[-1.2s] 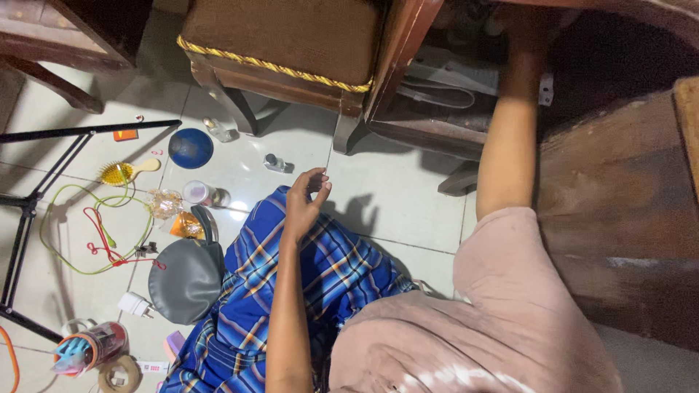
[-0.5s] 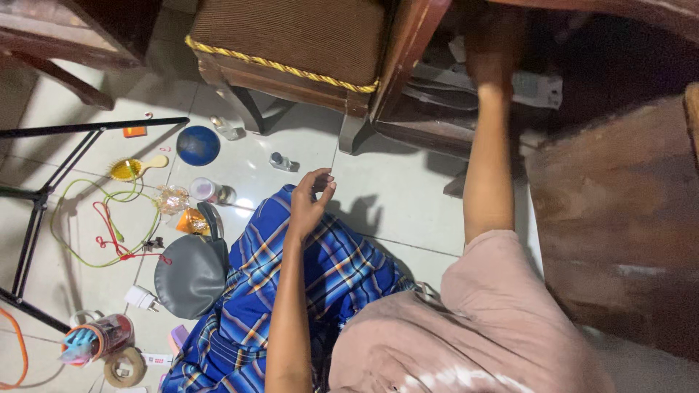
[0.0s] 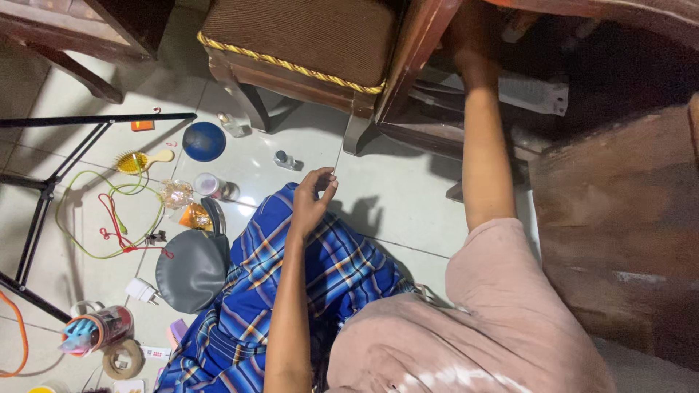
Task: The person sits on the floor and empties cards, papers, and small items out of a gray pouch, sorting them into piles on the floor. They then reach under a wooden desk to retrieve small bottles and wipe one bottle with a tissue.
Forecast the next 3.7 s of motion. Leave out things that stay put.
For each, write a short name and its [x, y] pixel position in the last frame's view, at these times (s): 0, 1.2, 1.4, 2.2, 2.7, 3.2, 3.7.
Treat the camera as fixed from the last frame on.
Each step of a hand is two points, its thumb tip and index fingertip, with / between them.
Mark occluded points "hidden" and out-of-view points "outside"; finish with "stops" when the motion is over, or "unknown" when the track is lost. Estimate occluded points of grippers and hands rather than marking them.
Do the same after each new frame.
square glass perfume bottle with black cap: [287, 160] [287, 160] [287, 160] [280, 149] [286, 160] [286, 175] [294, 172]
small dark green bottle: hidden [358, 192] [360, 198] [350, 194] [341, 191] stops
white tissue: hidden [370, 195] [364, 194] [334, 186] [311, 180] [287, 150] [315, 151]
left hand: [335, 183]/[332, 169] [337, 185]/[334, 172] [348, 203]/[346, 188] [295, 175]/[285, 165] [269, 172]/[287, 159] [295, 175]/[288, 159] [319, 185]/[291, 164]
right hand: [440, 11]/[443, 5] [363, 197]/[363, 185] [364, 198]/[357, 188] [285, 156]/[289, 146] [299, 171]/[294, 161] [295, 135]/[297, 130] [314, 137]/[311, 140]

